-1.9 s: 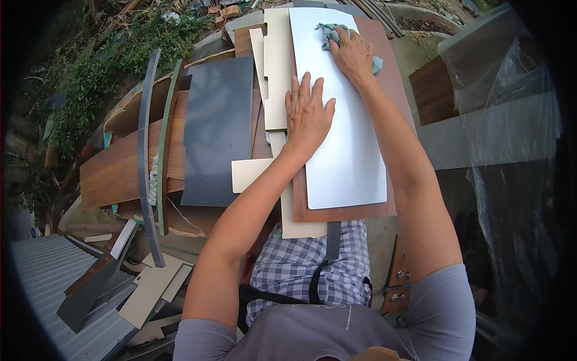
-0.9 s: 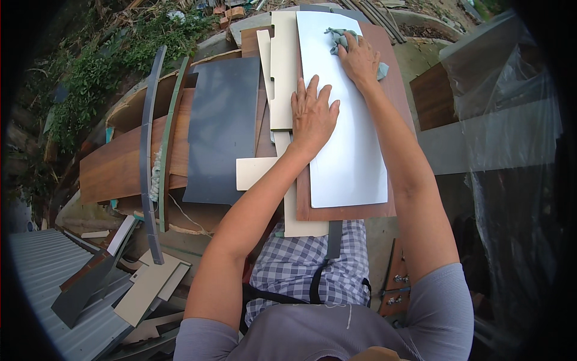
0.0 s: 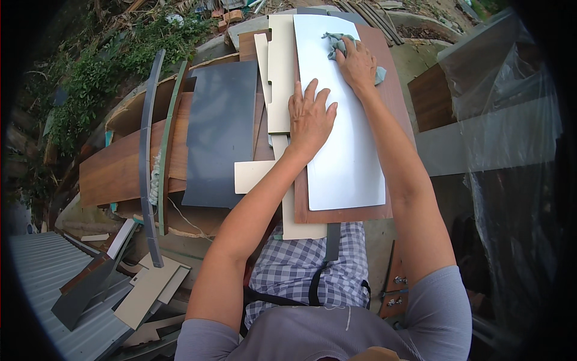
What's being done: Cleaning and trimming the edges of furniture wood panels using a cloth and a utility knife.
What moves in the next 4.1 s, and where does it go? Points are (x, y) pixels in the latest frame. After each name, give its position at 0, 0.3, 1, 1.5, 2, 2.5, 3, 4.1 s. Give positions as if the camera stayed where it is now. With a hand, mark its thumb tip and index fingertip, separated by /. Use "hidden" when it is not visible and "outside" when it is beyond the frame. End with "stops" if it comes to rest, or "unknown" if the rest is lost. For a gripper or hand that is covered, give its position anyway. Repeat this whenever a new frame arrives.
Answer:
blue-green cleaning cloth: (343, 48) (344, 48) (346, 67) (345, 82) stops
right hand: (338, 51)/(345, 38) (339, 52)/(345, 38) (340, 72)/(347, 55) (339, 91)/(347, 72) stops

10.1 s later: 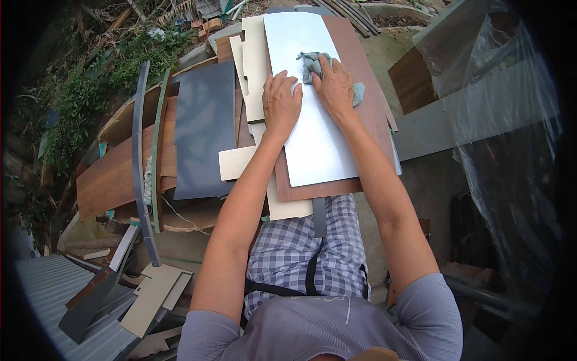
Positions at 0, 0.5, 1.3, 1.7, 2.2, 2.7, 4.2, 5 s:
blue-green cleaning cloth: (317, 69) (308, 90) (299, 23) (312, 40) (312, 145) (343, 126) (352, 159) (392, 157)
left hand: (299, 86)/(294, 80) (298, 80)/(281, 68) (309, 86)/(282, 70) (297, 78)/(275, 67) (276, 68)/(261, 62) (300, 75)/(278, 63) (331, 154)/(319, 131) (340, 179)/(327, 142)
right hand: (312, 75)/(320, 57) (307, 101)/(310, 79) (297, 24)/(301, 13) (309, 45)/(315, 30) (303, 155)/(304, 129) (337, 135)/(344, 111) (345, 169)/(351, 149) (403, 152)/(395, 140)

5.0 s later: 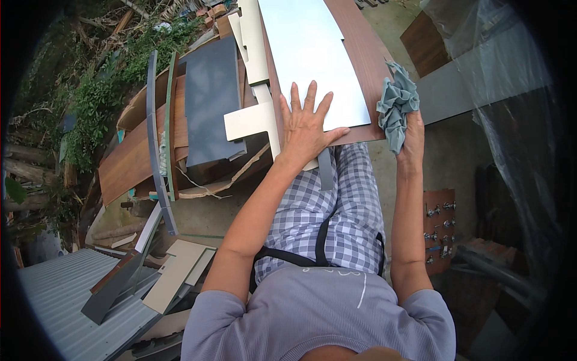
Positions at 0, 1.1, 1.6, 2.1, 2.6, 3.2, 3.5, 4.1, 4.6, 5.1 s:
blue-green cleaning cloth: (397, 104) (264, 175) (206, 236) (213, 180) (223, 188) (210, 190) stops
green and black utility knife: (396, 80) (396, 80) (396, 80) (396, 80) (396, 80) (396, 80) (396, 80) (399, 73) (403, 77) (408, 90)
left hand: (348, 133)/(330, 96) (254, 168)/(252, 144) (194, 224)/(198, 239) (217, 180)/(214, 181) (212, 181)/(209, 178) outside outside (323, 182)/(322, 168) (322, 142)/(301, 111) (325, 143)/(303, 110)
right hand: (410, 101)/(401, 91) (282, 179)/(268, 161) (273, 197)/(266, 191) (321, 219)/(311, 209) (415, 162)/(413, 148) (423, 163)/(414, 154) (427, 113)/(421, 106) (390, 70)/(395, 64) (395, 73)/(400, 73) (416, 97)/(409, 96)

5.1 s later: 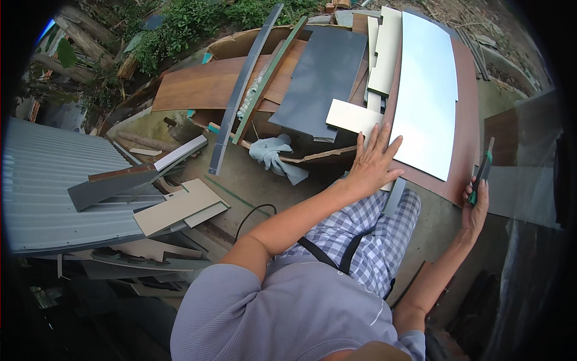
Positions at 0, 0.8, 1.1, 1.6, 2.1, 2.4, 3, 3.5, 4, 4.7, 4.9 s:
glossy light grey notched panel: (427, 93) (424, 95) (417, 109) (411, 107) (413, 99) (414, 107) (400, 110) (398, 107) (395, 99) (394, 100) (389, 99)
green and black utility knife: (482, 173) (445, 174) (435, 196) (424, 199) (415, 194) (430, 205) (387, 214) (392, 184) (415, 135) (425, 117) (418, 134)
left hand: (401, 175)/(401, 138) (406, 172)/(391, 128) (374, 192)/(377, 144) (357, 181)/(384, 152) (358, 169)/(379, 151) (364, 179)/(378, 160) (359, 180)/(366, 155) (349, 172)/(358, 151) (343, 175)/(353, 150) (339, 171)/(348, 147) (325, 170)/(330, 149)
right hand: (483, 182)/(478, 178) (440, 183)/(438, 179) (430, 206)/(427, 199) (420, 208)/(413, 199) (407, 210)/(408, 193) (413, 228)/(430, 194) (386, 236)/(389, 206) (399, 207)/(401, 175) (422, 163)/(421, 128) (432, 145)/(432, 111) (430, 161)/(428, 124)

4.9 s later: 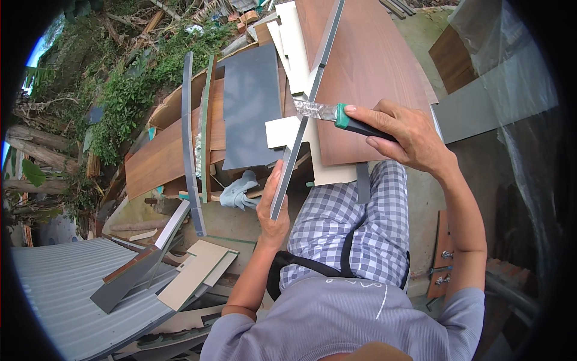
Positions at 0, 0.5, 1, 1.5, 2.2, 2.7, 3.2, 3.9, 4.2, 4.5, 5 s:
glossy light grey notched panel: (309, 97) (311, 101) (316, 98) (293, 101) (291, 97) (286, 91) (256, 107) (264, 116) (261, 117) (257, 116) (250, 125)
green and black utility knife: (346, 118) (356, 79) (388, 8) (379, 10) (374, 35) (377, 42) (372, 84) (285, 198) (311, 126) (326, 82) (344, 37)
left hand: (285, 193)/(278, 173) (270, 209)/(264, 192) (267, 210)/(261, 193) (237, 203)/(241, 204) (235, 200)/(238, 195) (233, 197)/(235, 188) (210, 180)/(215, 164) (208, 195)/(215, 175) (204, 197)/(214, 177) (201, 199)/(212, 181) (195, 210)/(204, 196)
right hand: (374, 135)/(350, 104) (377, 102)/(359, 71) (396, 19)/(390, 1) (384, 3)/(376, 6) (375, 25)/(372, 33) (375, 34)/(372, 38) (375, 105)/(380, 78) (295, 220)/(287, 194) (316, 154)/(318, 118) (328, 105)/(331, 76) (345, 43)/(347, 32)

